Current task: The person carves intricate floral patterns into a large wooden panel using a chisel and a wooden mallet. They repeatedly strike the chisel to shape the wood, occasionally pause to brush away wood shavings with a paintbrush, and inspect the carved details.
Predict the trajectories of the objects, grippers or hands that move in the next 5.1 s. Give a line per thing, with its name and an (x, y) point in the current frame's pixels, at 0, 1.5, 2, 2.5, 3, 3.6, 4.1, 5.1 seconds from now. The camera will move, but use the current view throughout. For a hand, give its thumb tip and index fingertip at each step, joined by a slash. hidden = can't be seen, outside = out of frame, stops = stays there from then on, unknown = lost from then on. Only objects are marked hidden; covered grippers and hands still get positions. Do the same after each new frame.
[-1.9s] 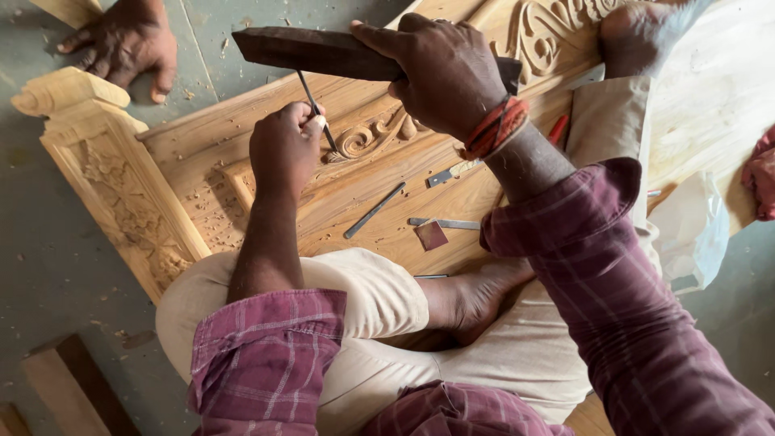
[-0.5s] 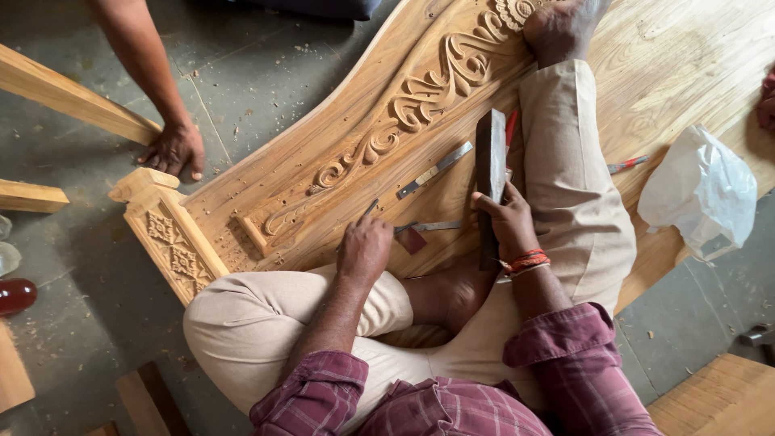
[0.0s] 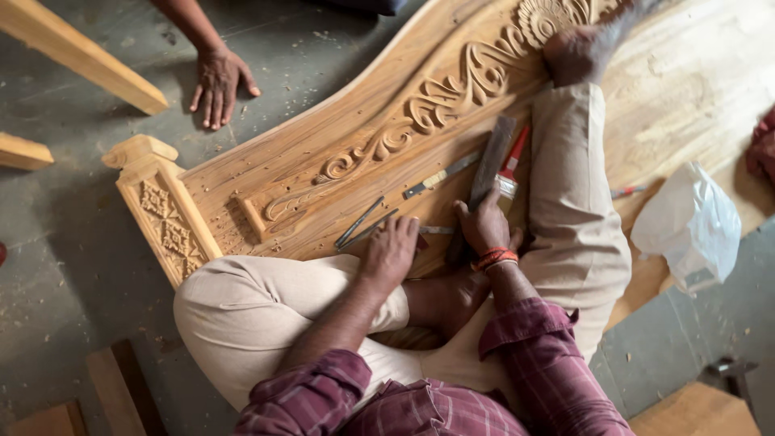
dark wooden mallet: (481, 188) (414, 138) stops
left hand: (402, 239)/(404, 223) (217, 113)/(217, 107) (224, 116)/(222, 109) (229, 119)/(227, 113) (227, 116)/(226, 109) (226, 115)/(226, 108) (229, 119)/(228, 114) (232, 120)/(231, 113)
right hand: (458, 203)/(500, 182) (298, 142)/(296, 143) (309, 139)/(307, 143) (330, 141)/(338, 145) (296, 152)/(290, 155) (324, 153)/(327, 157) (321, 173)/(311, 165) (327, 172)/(317, 166)

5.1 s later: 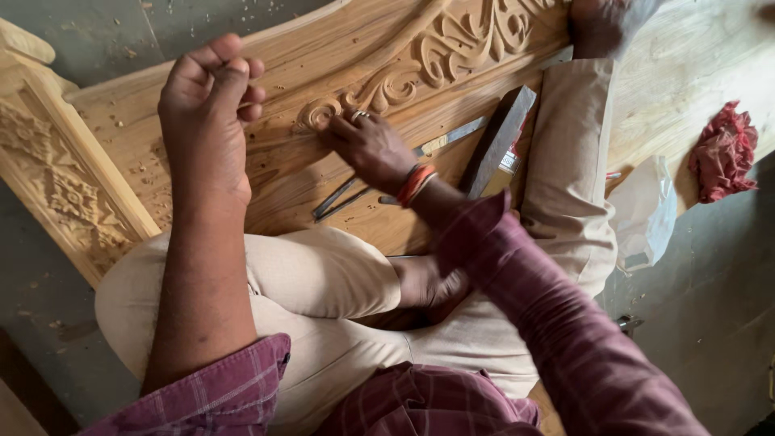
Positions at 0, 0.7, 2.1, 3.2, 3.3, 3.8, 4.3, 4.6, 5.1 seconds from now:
left hand: (240, 64)/(236, 49) (238, 63)/(233, 49) (224, 63)/(221, 56) (231, 58)/(229, 64) (236, 53)/(235, 59) (231, 58)/(229, 73) (227, 54)/(233, 69) (228, 59)/(229, 68) (227, 51)/(225, 53)
right hand: (340, 144)/(326, 132) (327, 130)/(315, 121) (318, 125)/(304, 119) (318, 135)/(306, 125) (314, 135)/(303, 126) (329, 115)/(325, 109) (302, 116)/(321, 116) (306, 113)/(327, 118) (307, 111)/(326, 114)

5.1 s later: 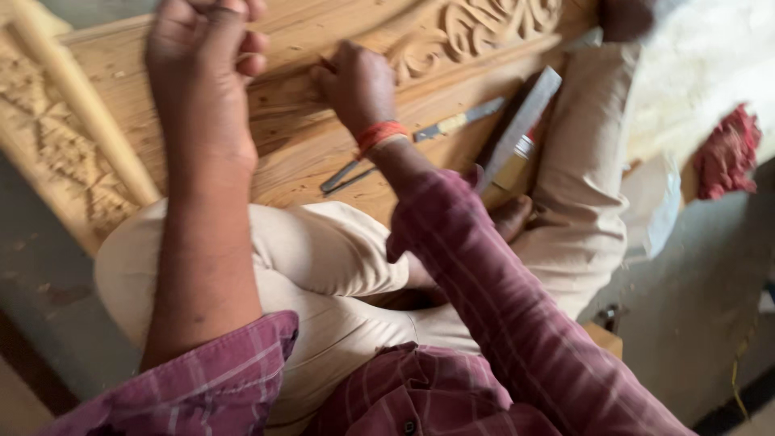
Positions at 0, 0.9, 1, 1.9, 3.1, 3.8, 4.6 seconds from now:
dark wooden mallet: (513, 131) (513, 131) (513, 131) (513, 131) (513, 131) (513, 131) (502, 151)
thin metal chisel: (354, 179) (354, 179) (354, 179) (354, 179) (354, 179) (354, 179) (374, 169)
small reddish-brown sandpaper piece: (327, 63) (348, 75) (341, 72) hidden hidden hidden (406, 209)
left hand: (242, 1)/(241, 4) (250, 12)/outside (248, 9)/outside (255, 13)/(252, 1) (235, 14)/(234, 4) (312, 78)/(308, 78) (360, 171)/(348, 162)
right hand: (317, 77)/(338, 81) (344, 72)/(356, 73) (337, 71)/(352, 73) (348, 100)/(340, 96) (352, 89)/(335, 92) (449, 172)/(443, 166) (474, 167)/(527, 142)

